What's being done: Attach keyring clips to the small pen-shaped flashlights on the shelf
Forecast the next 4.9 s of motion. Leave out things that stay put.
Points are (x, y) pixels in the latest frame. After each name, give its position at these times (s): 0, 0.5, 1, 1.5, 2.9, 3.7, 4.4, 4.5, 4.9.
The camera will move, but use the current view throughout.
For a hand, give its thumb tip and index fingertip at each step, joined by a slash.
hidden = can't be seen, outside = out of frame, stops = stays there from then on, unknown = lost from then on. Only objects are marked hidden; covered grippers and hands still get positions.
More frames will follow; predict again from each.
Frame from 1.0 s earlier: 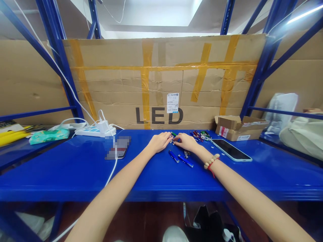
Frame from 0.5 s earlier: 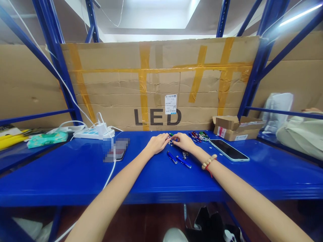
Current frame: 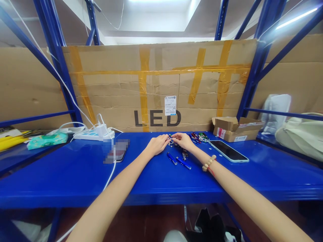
right hand: (172, 139)/(171, 138) (173, 134)/(171, 137) (170, 136)/(172, 137) (170, 132)/(170, 134) (168, 134)/(168, 134) (170, 136)/(171, 137) (171, 136)/(177, 144) (171, 136)/(177, 144) (174, 131)/(177, 141)

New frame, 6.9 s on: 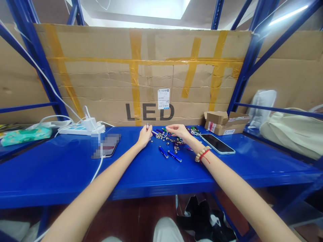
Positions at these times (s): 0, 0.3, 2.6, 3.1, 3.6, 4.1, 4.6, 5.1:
dark red pen flashlight: hidden (153, 130) hidden (162, 128) (161, 127) (161, 127) (162, 128) (185, 126)
silver keyring clip: (167, 128) (163, 127) (161, 135) (163, 127) (163, 126) (162, 126) hidden hidden
right hand: (166, 128)/(166, 128) (163, 129)/(162, 128) (162, 137)/(164, 140) (165, 126)/(163, 131) (164, 126)/(163, 132) (163, 126)/(162, 132) (160, 131)/(159, 130) (185, 121)/(182, 120)

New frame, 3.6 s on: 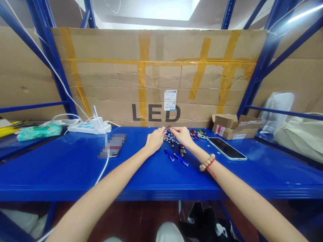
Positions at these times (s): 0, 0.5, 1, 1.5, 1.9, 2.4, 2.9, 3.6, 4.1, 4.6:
dark red pen flashlight: (167, 128) (167, 128) (168, 130) (192, 128) (189, 129) (188, 132) hidden hidden hidden hidden
left hand: (166, 132)/(168, 132) (166, 132)/(167, 131) (165, 133)/(166, 133) (163, 134)/(163, 133) (163, 135)/(164, 135) (156, 134)/(159, 133) (158, 136)/(163, 136) (161, 139)/(161, 139) stops
right hand: (170, 128)/(169, 134) (169, 127)/(168, 134) (167, 133)/(165, 132) (192, 123)/(189, 122) (191, 126)/(188, 124) (191, 130)/(188, 129) (169, 139)/(164, 137) (166, 141)/(162, 141) (166, 140)/(163, 142) (163, 142)/(159, 143)

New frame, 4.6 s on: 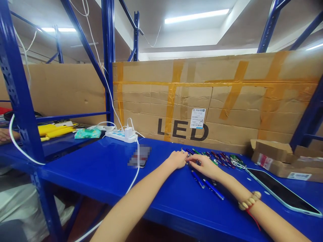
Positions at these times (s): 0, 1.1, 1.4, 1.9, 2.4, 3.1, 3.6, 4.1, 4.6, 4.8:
left hand: (187, 160)/(186, 158) (185, 155)/(187, 157) (181, 153)/(182, 152) (186, 156)/(184, 155) (187, 155)/(187, 152) (189, 158)/(185, 163) (189, 157)/(185, 161) (186, 159)/(189, 160) (187, 159)/(187, 160) (187, 156)/(185, 160)
right hand: (191, 163)/(185, 162) (194, 159)/(190, 158) (190, 162)/(186, 162) (189, 165)/(186, 164) (190, 165)/(191, 165) (193, 156)/(192, 156) (190, 157)/(187, 156) (189, 158)/(186, 159) (187, 160)/(186, 158) (193, 155)/(191, 154)

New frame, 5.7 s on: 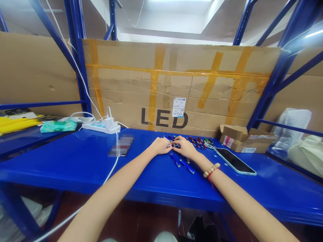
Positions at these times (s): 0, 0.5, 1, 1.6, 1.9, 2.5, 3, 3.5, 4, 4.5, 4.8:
left hand: (170, 146)/(167, 149) (171, 146)/(167, 149) (169, 143)/(167, 146) (167, 143)/(169, 145) (168, 138)/(166, 144) (173, 140)/(169, 143) (169, 143)/(165, 146) (171, 144)/(167, 145) (170, 142)/(166, 144) (170, 139)/(166, 143) (171, 142)/(166, 145)
right hand: (172, 147)/(171, 146) (172, 148)/(172, 148) (171, 140)/(172, 141) (169, 143)/(167, 143) (173, 141)/(171, 139) (172, 148)/(171, 147) (174, 146)/(174, 147) (171, 140)/(170, 141) (169, 141)/(170, 141) (177, 135)/(177, 136) (183, 139)/(182, 140)

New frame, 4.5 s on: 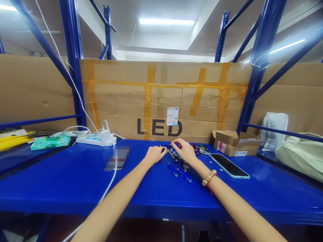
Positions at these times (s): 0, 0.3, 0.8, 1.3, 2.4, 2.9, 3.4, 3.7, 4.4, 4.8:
right hand: (172, 144)/(173, 145) (179, 148)/(178, 148) (179, 153)/(176, 152) (178, 151)/(176, 151) (175, 153)/(176, 154) (179, 153)/(175, 151) (181, 153)/(175, 149) (181, 151)/(176, 145) stops

